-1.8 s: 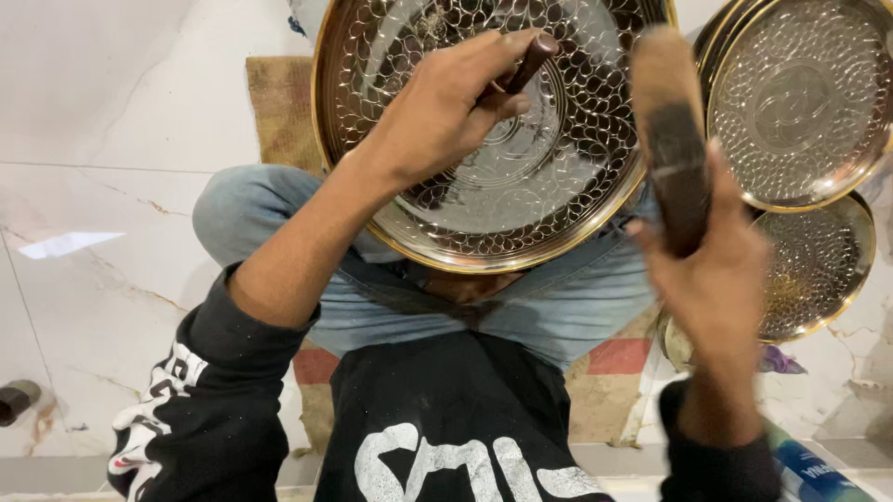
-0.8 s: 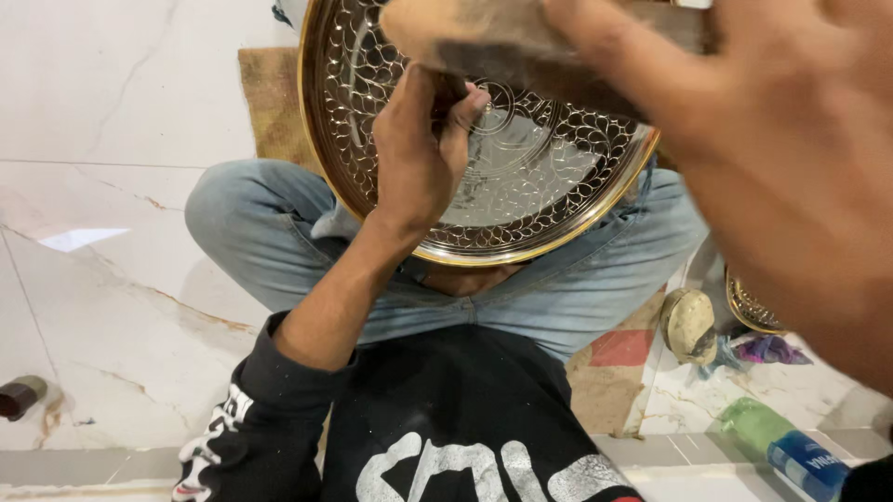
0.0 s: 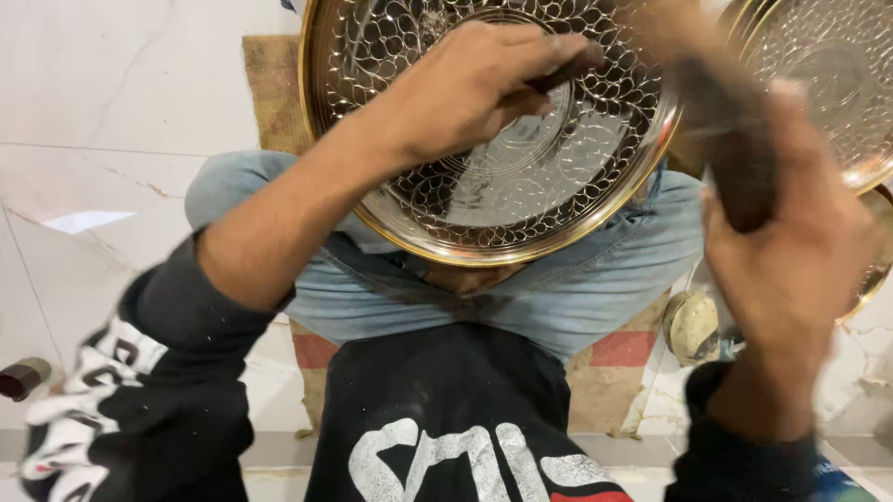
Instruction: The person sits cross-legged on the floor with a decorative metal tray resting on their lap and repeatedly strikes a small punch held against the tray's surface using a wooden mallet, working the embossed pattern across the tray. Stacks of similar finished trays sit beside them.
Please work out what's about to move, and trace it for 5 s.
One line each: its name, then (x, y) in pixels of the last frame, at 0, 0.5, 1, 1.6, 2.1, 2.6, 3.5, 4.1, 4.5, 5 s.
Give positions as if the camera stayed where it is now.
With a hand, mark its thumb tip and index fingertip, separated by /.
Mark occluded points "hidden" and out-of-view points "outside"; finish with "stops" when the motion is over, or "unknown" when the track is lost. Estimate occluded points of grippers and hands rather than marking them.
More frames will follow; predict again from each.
wooden mallet: (726, 132) (687, 202) (692, 145) (832, 142) (638, 32) (624, 55) (762, 181) (678, 151) (673, 171) (634, 40)
small metal punch: (565, 71) (582, 118) (423, 17) (541, 49) (460, 69) (463, 69) (576, 99) (385, 3) (537, 48) (476, 64)
left hand: (548, 98)/(596, 44) (545, 141)/(604, 104) (472, 44)/outside (544, 79)/(573, 14) (499, 78)/(478, 36) (505, 80)/(484, 45) (548, 130)/(599, 92) (442, 25)/outside (545, 87)/(563, 7) (512, 71)/(489, 34)
right hand: (706, 192)/(800, 117) (640, 241)/(735, 202) (602, 202)/(695, 150) (737, 159)/(861, 102) (745, 104)/outside (716, 97)/outside (654, 222)/(774, 171) (605, 200)/(688, 152) (629, 226)/(723, 149) (689, 112)/outside

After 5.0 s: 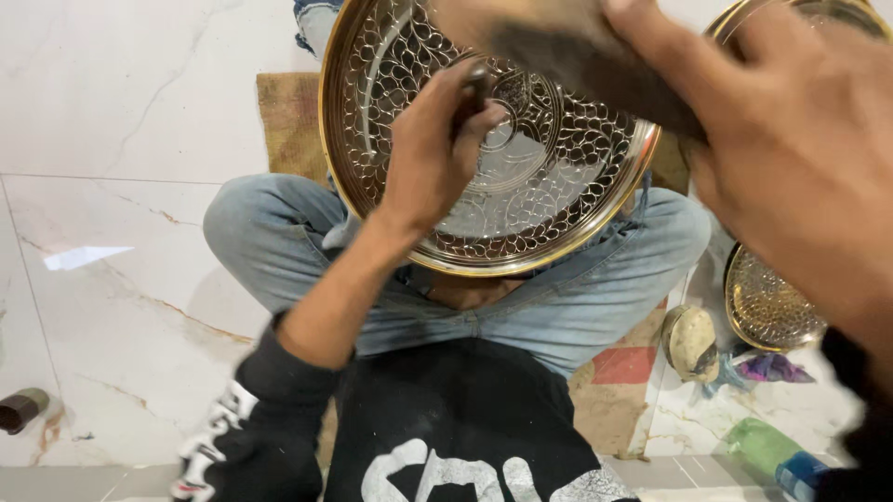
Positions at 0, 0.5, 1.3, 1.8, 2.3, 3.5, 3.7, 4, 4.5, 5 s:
wooden mallet: (614, 67) (651, 60) (667, 176) (725, 170) (637, 204) (590, 82) (717, 76) (778, 70) (725, 175) (694, 149)
small metal punch: (473, 93) (456, 97) (569, 124) (407, 37) (522, 76) (454, 117) (498, 79) (504, 80) (563, 118) (408, 47)
left hand: (506, 98)/(485, 66) (497, 102)/(477, 54) (537, 138)/(589, 108) (477, 30)/(482, 26) (534, 110)/(543, 42) (488, 105)/(463, 92) (517, 104)/(500, 39) (529, 102)/(521, 44) (536, 144)/(584, 107) (397, 30)/(376, 16)
right hand: (668, 128)/(641, 8) (650, 111)/outside (651, 221)/(715, 169) (631, 223)/(745, 183) (586, 255)/(653, 193) (686, 112)/(605, 40) (707, 116)/(726, 41) (738, 123)/(799, 62) (657, 223)/(727, 174) (618, 196)/(724, 139)

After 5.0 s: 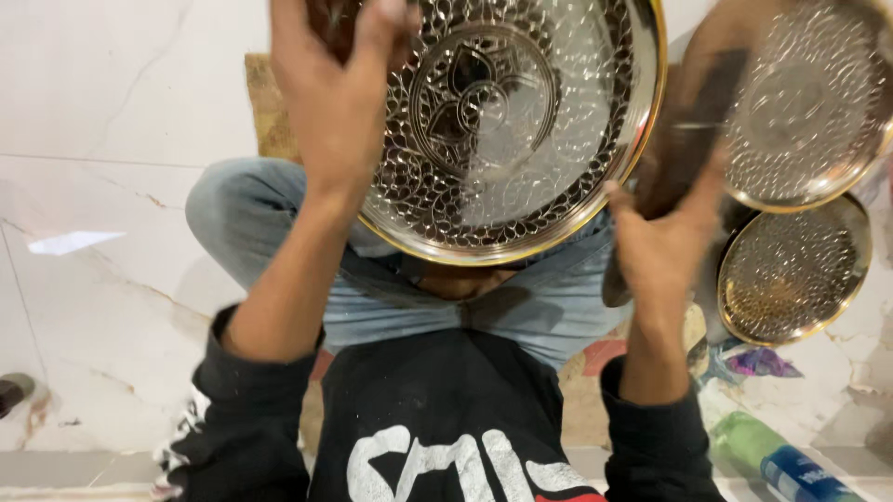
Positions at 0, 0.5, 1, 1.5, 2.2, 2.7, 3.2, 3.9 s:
wooden mallet: (691, 139) (658, 170) (715, 62) (561, 52) (693, 86) (720, 179) (648, 182) (595, 210)
small metal punch: (398, 25) (513, 54) (489, 61) (444, 80) (507, 68) (562, 105) (481, 86) (340, 54)
left hand: (386, 7)/outside (529, 91)/(529, 14) (519, 81)/(512, 11) (478, 95)/(450, 61) (525, 99)/(525, 24) (532, 141)/(577, 97) outside (409, 86)/(375, 43)
right hand: (612, 187)/(721, 130) (606, 233)/(690, 157) (704, 123)/(683, 33) (641, 88)/(558, 17) (709, 150)/(714, 75) (631, 237)/(699, 161) (616, 249)/(678, 179) (623, 236)/(619, 177)

